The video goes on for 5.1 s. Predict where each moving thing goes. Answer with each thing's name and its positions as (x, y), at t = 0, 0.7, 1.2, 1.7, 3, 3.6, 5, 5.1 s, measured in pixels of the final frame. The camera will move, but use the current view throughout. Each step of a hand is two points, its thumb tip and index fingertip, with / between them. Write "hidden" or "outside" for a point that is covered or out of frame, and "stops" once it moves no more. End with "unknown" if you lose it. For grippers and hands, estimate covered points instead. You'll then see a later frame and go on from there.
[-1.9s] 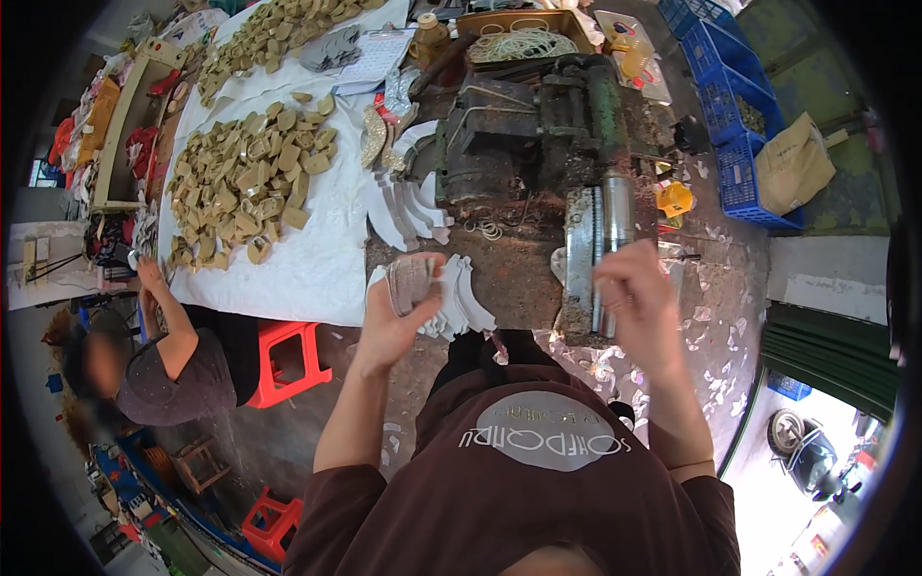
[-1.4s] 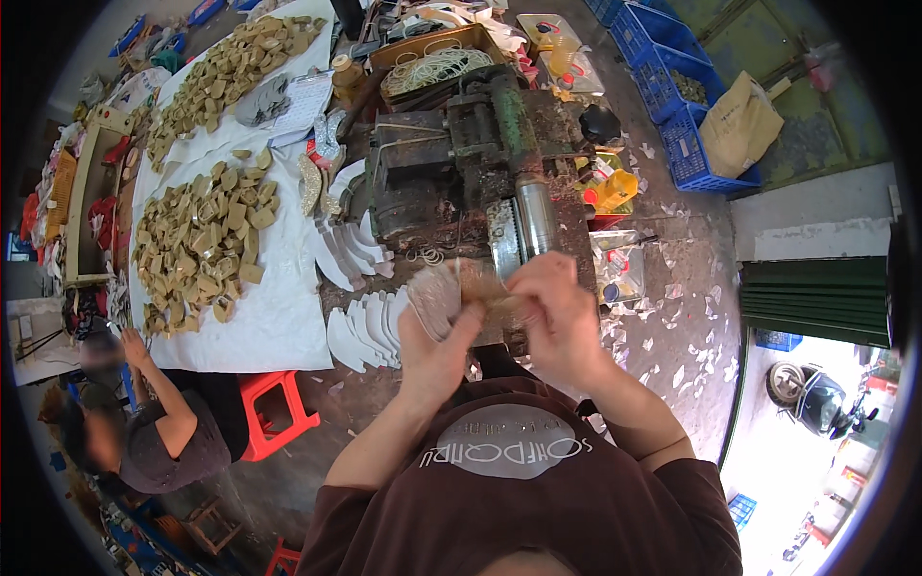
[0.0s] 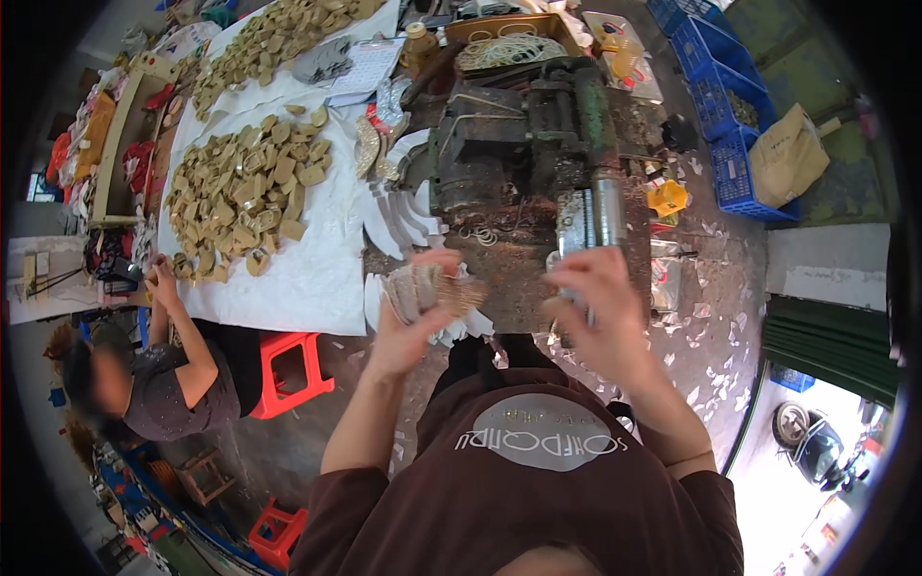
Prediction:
stack of curved gold glitter pieces with white backs: (421, 292) (564, 310) (427, 297) (469, 300) (436, 304) (499, 300) (444, 303) (470, 302)
curved gold glitter piece: hidden (634, 269) (450, 268) hidden hidden hidden hidden hidden
left hand: (456, 316)/(451, 268) (556, 319)/(566, 267) (436, 309)/(439, 274) (503, 323)/(504, 273) (432, 316)/(441, 285) (546, 323)/(553, 273) (463, 330)/(469, 291) (499, 323)/(505, 277)
right hand: (552, 306)/(554, 281) (649, 267)/(645, 260) (640, 250)/(645, 234) (568, 300)/(573, 284) (641, 253)/(645, 241) (543, 306)/(551, 286) (578, 290)/(583, 275) (537, 308)/(542, 291)

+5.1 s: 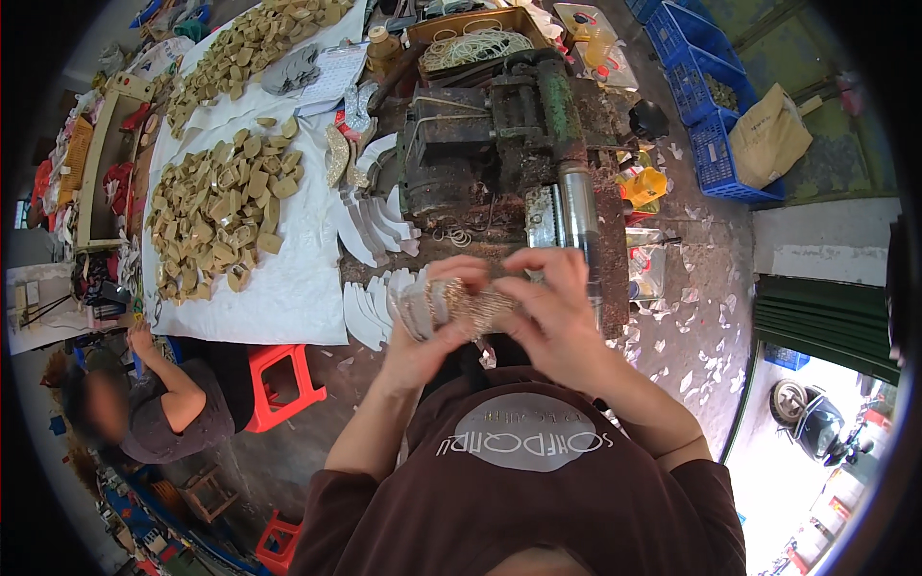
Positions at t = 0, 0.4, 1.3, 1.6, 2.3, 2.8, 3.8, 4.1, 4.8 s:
stack of curved gold glitter pieces with white backs: (439, 308) (458, 274) (413, 337) (442, 307) (551, 300) (410, 336) (525, 303) (520, 292) (423, 334)
left hand: (469, 328)/(474, 281) (493, 284)/(484, 247) (400, 349)/(410, 317) (481, 325)/(489, 280) (537, 314)/(549, 265) (393, 348)/(405, 319) (522, 310)/(529, 267) (507, 306)/(512, 267) (422, 351)/(433, 322)
right hand: (508, 310)/(510, 293) (578, 276)/(586, 265) (579, 267)/(584, 252) (499, 312)/(504, 297) (618, 251)/(615, 244) (599, 251)/(604, 236) (649, 254)/(649, 253) (619, 246)/(623, 240) (611, 249)/(617, 235)

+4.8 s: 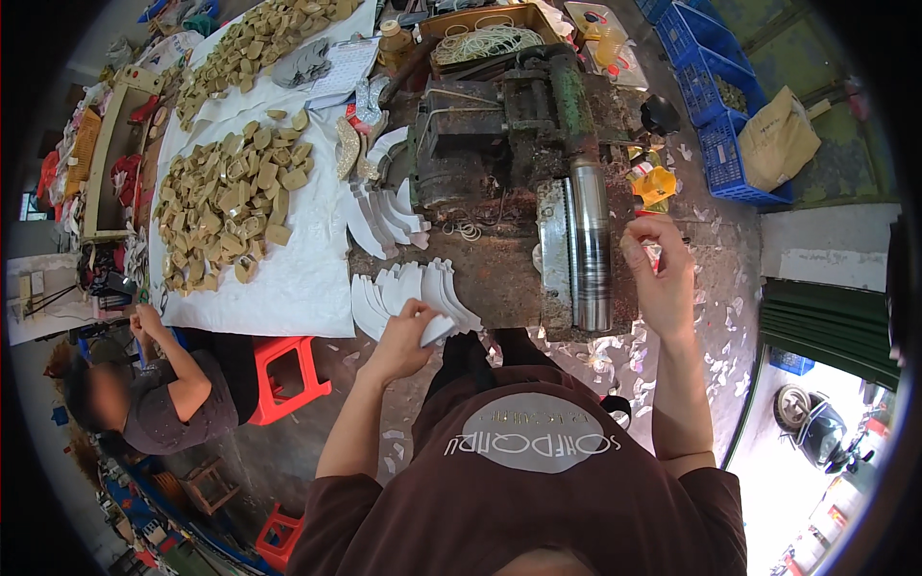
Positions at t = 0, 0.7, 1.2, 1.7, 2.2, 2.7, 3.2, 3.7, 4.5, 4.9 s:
stack of curved gold glitter pieces with white backs: (431, 327) (485, 276) (559, 286) (361, 334) (403, 347) (404, 349) (406, 346) (406, 345) (401, 354) (339, 318)
curved gold glitter piece: hidden (556, 271) (623, 265) hidden hidden hidden hidden hidden hidden hidden
left hand: (429, 345)/(441, 316) (522, 281)/(512, 246) (549, 305)/(557, 254) (369, 344)/(368, 311) (402, 365)/(409, 338) (402, 365)/(411, 340) (413, 361)/(414, 338) (413, 359)/(414, 336) (396, 370)/(410, 344) (353, 329)/(363, 294)
right hand: (622, 244)/(628, 229) (577, 276)/(585, 263) (629, 243)/(629, 230) (460, 354)/(455, 336) (431, 335)/(422, 302) (433, 330)/(422, 295) (435, 334)/(423, 320) (438, 333)/(437, 323) (431, 326)/(420, 318) (423, 324)/(419, 307)

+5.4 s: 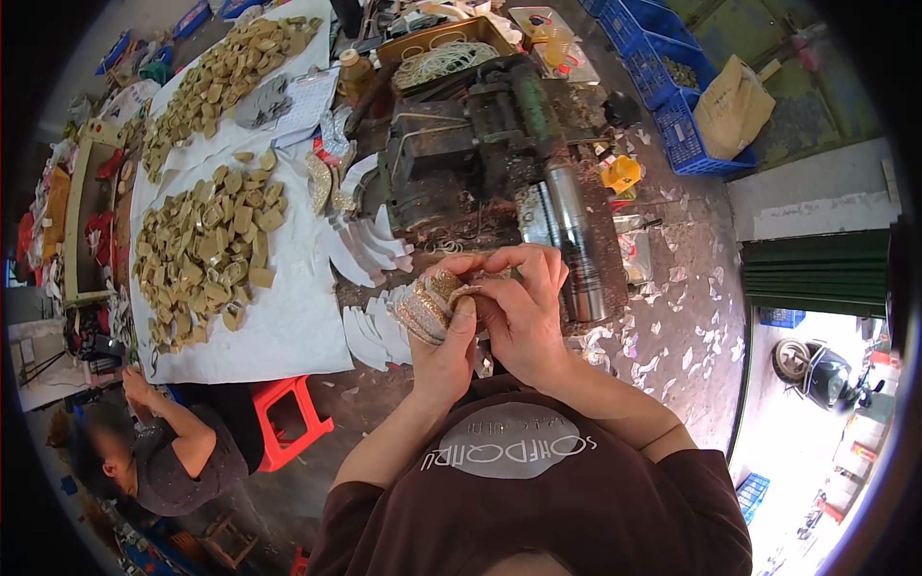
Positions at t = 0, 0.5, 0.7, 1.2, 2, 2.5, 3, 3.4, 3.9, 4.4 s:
stack of curved gold glitter pieces with white backs: (429, 304) (543, 300) (543, 287) (439, 353) (458, 285) (543, 286) (440, 355) (479, 306) (459, 276) (451, 293)
curved gold glitter piece: hidden hidden hidden hidden (539, 274) (595, 252) hidden hidden hidden hidden
curved gold glitter piece: hidden hidden hidden hidden hidden hidden hidden hidden (614, 220) (508, 272)
left hand: (468, 306)/(463, 264) (532, 307)/(537, 259) (538, 306)/(540, 259) (422, 362)/(434, 337) (498, 276)/(490, 252) (535, 300)/(536, 258) (424, 368)/(436, 341) (519, 312)/(521, 268) (490, 287)/(481, 257) (460, 301)/(457, 268)
right hand: (474, 300)/(475, 284) (616, 232)/(617, 233) (601, 230)/(597, 220) (604, 222)/(603, 204) (561, 268)/(573, 260) (597, 232)/(595, 217) (601, 226)/(600, 208) (524, 302)/(528, 283) (629, 222)/(631, 218) (598, 238)/(598, 224)

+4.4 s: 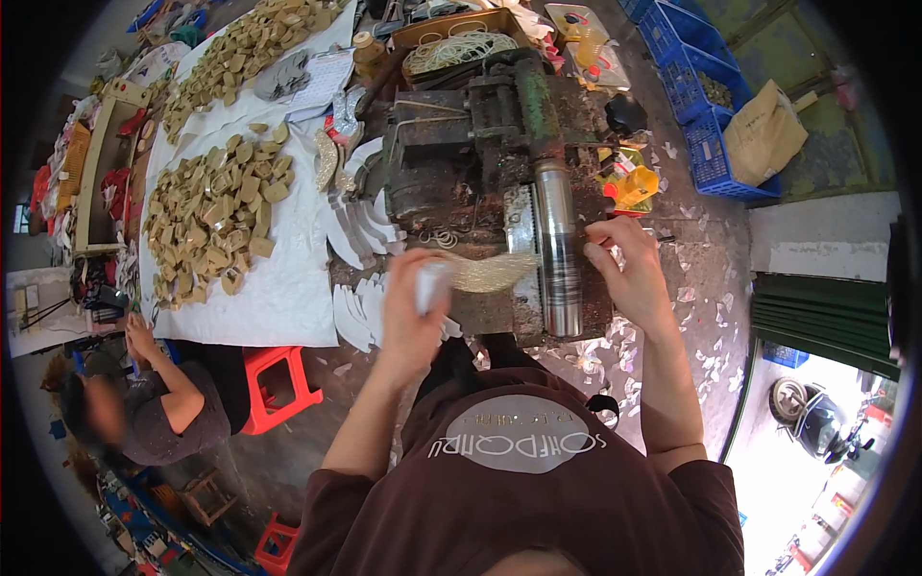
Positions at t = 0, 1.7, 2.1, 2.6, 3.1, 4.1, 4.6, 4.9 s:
stack of curved gold glitter pieces with white backs: (429, 287) (511, 292) (400, 342) (438, 305) (437, 275) (389, 339) (452, 292) (426, 276)
left hand: (438, 295)/(438, 262) (503, 309)/(510, 266) (385, 356)/(400, 330) (476, 312)/(488, 276) (460, 288)/(449, 257) (383, 359)/(392, 330) (484, 295)/(487, 261) (458, 285)/(452, 260)
right hand: (589, 248)/(590, 233) (588, 243)/(591, 231) (589, 246)/(593, 233) (479, 312)/(477, 291) (624, 234)/(626, 229) (587, 243)/(589, 229) (491, 298)/(499, 290) (619, 235)/(620, 232)

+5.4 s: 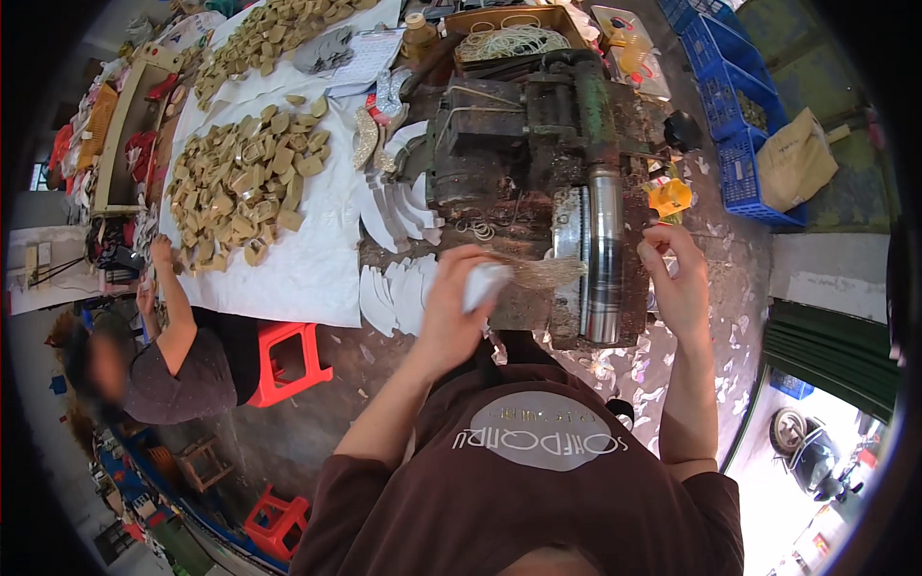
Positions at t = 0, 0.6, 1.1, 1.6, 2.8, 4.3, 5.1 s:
stack of curved gold glitter pieces with white backs: (484, 285) (405, 308) (498, 278) (502, 269) (512, 265) (543, 278) (517, 279)
curved gold glitter piece: hidden hidden hidden hidden (557, 297) (609, 323) hidden
left hand: (483, 297)/(488, 264) (412, 322)/(417, 295) (530, 291)/(531, 251) (526, 279)/(539, 251) (538, 270)/(536, 252) (580, 297)/(584, 268) (541, 306)/(562, 241)
right hand: (642, 248)/(647, 235) (609, 270)/(614, 255) (532, 293)/(543, 280) (544, 289)/(553, 277) (578, 280)/(587, 269) (627, 308)/(643, 302) (544, 294)/(558, 273)

